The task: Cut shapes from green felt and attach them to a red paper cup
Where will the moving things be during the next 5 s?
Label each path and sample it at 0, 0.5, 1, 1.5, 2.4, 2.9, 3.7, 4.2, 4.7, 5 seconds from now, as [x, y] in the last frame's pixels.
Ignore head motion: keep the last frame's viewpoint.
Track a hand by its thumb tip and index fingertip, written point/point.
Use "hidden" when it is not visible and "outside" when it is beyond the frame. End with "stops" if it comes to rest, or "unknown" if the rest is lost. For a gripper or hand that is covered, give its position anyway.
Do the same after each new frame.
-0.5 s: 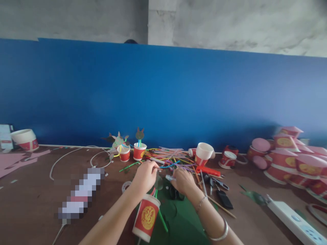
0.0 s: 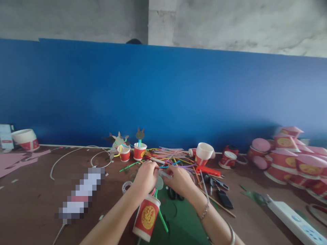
red paper cup with gold emblem and straws: [147, 218] [145, 216] [145, 218] [146, 216] [152, 215] [154, 215] [147, 206] [143, 205] [140, 203] [140, 203]
white glue stick: [165, 175] [172, 177] [171, 187] [169, 203] [169, 203] [169, 203] [169, 203] [175, 189] [174, 178] [174, 179]
green felt animal-head cutout: [159, 182] [159, 182] [160, 182] [161, 178] [163, 177] [164, 177] [155, 168] [152, 174] [149, 174] [147, 175]
left hand: [155, 169]/[159, 170] [154, 170]/[159, 172] [154, 174]/[157, 163] [156, 175]/[154, 160] [157, 174]/[155, 159] [157, 174]/[155, 159] [149, 168]/[148, 156] [147, 170]/[146, 162] [160, 186]/[162, 184] [161, 208]/[164, 205]
right hand: [166, 176]/[167, 175] [176, 175]/[174, 172] [166, 174]/[161, 171] [168, 169]/[169, 170] [167, 167]/[169, 169] [166, 168]/[168, 167] [167, 180]/[167, 179] [176, 190]/[173, 179] [180, 181]/[177, 173] [182, 182]/[177, 177]

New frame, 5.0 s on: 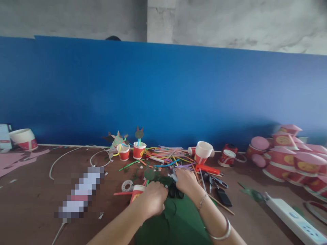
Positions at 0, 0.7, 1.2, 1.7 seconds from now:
left hand: [161, 206]/[163, 203] [160, 201]/[163, 201] [161, 173]/[166, 171] [163, 170]/[165, 160]
right hand: [181, 181]/[177, 176] [185, 171]/[183, 173] [180, 176]/[178, 176] [168, 172]/[168, 173]

